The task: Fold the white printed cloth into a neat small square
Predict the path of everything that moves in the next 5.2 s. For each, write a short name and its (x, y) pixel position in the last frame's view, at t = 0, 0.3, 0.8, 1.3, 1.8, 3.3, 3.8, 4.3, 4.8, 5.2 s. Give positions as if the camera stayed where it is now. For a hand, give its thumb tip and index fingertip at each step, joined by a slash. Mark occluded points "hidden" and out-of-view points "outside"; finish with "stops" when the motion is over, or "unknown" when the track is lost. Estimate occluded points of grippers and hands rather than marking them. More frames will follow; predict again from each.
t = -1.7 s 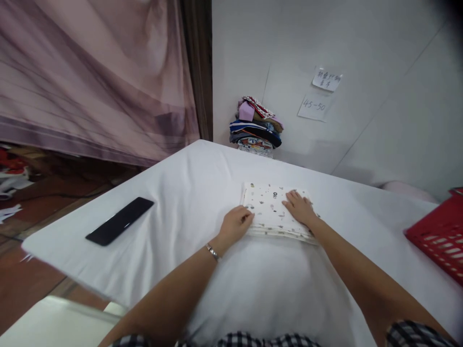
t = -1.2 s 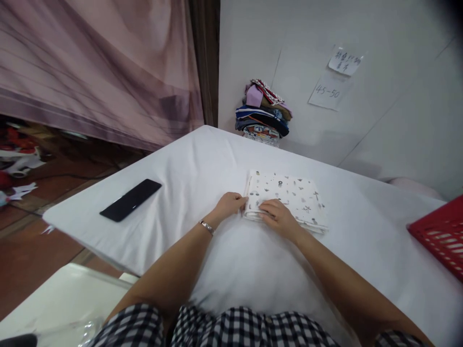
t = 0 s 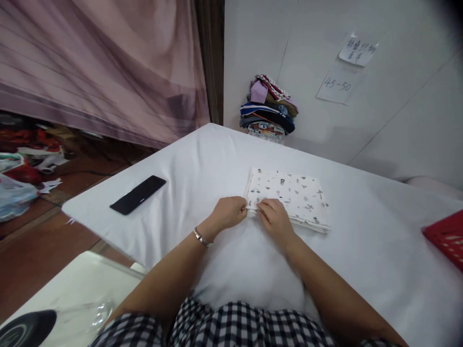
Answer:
left hand: (243, 210)/(243, 212) (242, 210)/(241, 213) (243, 211)/(241, 214) (243, 213)/(242, 215) (248, 210)/(247, 204) (244, 209)/(247, 206) (254, 211)/(254, 211) (252, 212)/(256, 211) (253, 207)/(253, 208) (251, 204)/(253, 209)
right hand: (260, 211)/(254, 209) (255, 218)/(251, 216) (250, 226)/(248, 213) (243, 227)/(245, 220) (243, 226)/(244, 215) (282, 220)/(276, 212) (273, 216)/(270, 212) (272, 217)/(269, 211) (272, 213)/(268, 210) (260, 214)/(258, 214)

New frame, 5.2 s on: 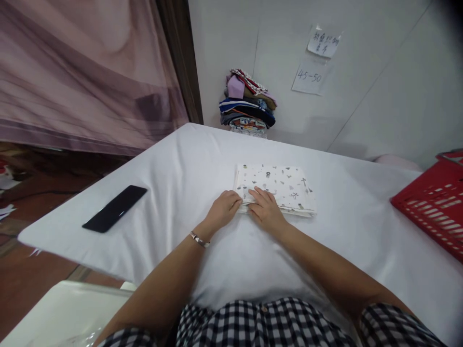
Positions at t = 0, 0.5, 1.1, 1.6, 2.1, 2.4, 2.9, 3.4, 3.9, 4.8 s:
left hand: (240, 201)/(243, 206) (240, 201)/(243, 207) (237, 208)/(243, 207) (245, 207)/(248, 204) (246, 207)/(247, 211) (249, 210)/(252, 206) stops
right hand: (250, 209)/(249, 210) (246, 208)/(243, 212) (276, 210)/(268, 204) (274, 208)/(266, 204) (275, 208)/(269, 207) (274, 210)/(267, 206) (310, 211)/(304, 204) (313, 207)/(305, 205) (320, 206)/(310, 204) (314, 211)/(309, 209)

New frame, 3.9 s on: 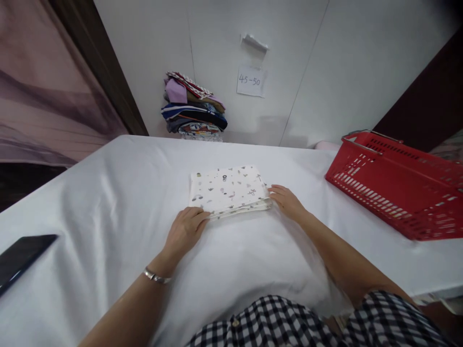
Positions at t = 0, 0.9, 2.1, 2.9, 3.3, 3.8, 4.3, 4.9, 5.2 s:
left hand: (206, 219)/(210, 215) (206, 219)/(209, 215) (216, 214)/(217, 210) (215, 218)/(218, 215) (212, 225)/(216, 216) (213, 227)/(215, 219) (214, 222)/(210, 228) (196, 199)/(191, 193) (202, 186)/(190, 183)
right hand: (274, 198)/(266, 199) (270, 204)/(266, 203) (253, 205)/(250, 207) (253, 210)/(247, 209) (257, 213)/(247, 207) (266, 206)/(256, 201) (260, 210)/(254, 203) (235, 228)/(224, 218) (234, 229)/(223, 218)

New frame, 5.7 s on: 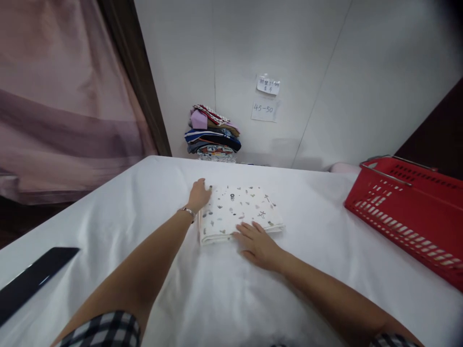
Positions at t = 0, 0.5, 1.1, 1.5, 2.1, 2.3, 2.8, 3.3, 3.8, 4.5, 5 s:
white printed cloth: (239, 211) (235, 209) (237, 216) (233, 213) (241, 223) (241, 223) (240, 224) (240, 224) (241, 224) (242, 225) (238, 226)
left hand: (208, 192)/(204, 180) (207, 191)/(203, 181) (228, 182)/(228, 172) (246, 231)/(245, 218) (227, 267)/(234, 254) (236, 258)/(237, 257) (233, 255)/(235, 257) (232, 257)/(235, 255) (232, 264)/(237, 259) (226, 264)/(234, 258) (226, 264)/(231, 263)
right hand: (243, 253)/(233, 235) (263, 196)/(268, 191) (272, 219)/(276, 211) (268, 204)/(268, 198) (279, 239)/(275, 230) (272, 247)/(267, 246) (273, 249)/(268, 248) (275, 250)/(269, 247) (274, 255)/(266, 251) (273, 254)/(265, 248) (268, 253)/(260, 243)

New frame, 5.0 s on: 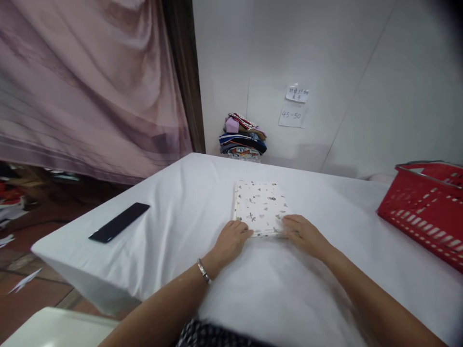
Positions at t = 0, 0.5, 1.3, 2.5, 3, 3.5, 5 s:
white printed cloth: (260, 206) (259, 206) (258, 206) (267, 209) (266, 214) stops
left hand: (247, 235)/(252, 236) (250, 236)/(249, 239) (247, 233)/(246, 239) (244, 217)/(239, 204) (238, 202)/(234, 197) (261, 240)/(263, 241) (258, 241)/(260, 245)
right hand: (285, 231)/(278, 223) (264, 222)/(259, 211) (230, 200)/(233, 191) (284, 211)/(292, 204) (294, 229)/(300, 221) (281, 253)/(282, 256) (274, 255)/(277, 260)

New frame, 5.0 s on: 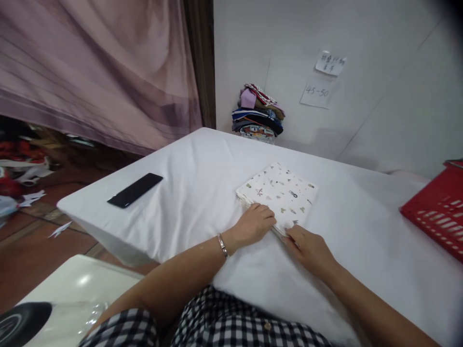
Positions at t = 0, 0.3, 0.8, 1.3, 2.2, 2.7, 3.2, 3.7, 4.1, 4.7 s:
left hand: (271, 223)/(272, 226) (272, 223)/(269, 220) (244, 190)/(239, 193) (238, 190)/(236, 193) (238, 187)/(238, 190) (240, 204)/(238, 203) (238, 200)/(240, 199) (237, 200)/(240, 185) (235, 198)/(238, 180) (249, 197)/(253, 194)
right hand: (287, 238)/(288, 243) (286, 238)/(289, 242) (279, 231)/(274, 229) (277, 229)/(272, 230) (260, 217)/(260, 211) (266, 210)/(262, 208) (266, 211)/(263, 209) (266, 212)/(261, 208) (265, 212)/(260, 205) (262, 211)/(259, 203)

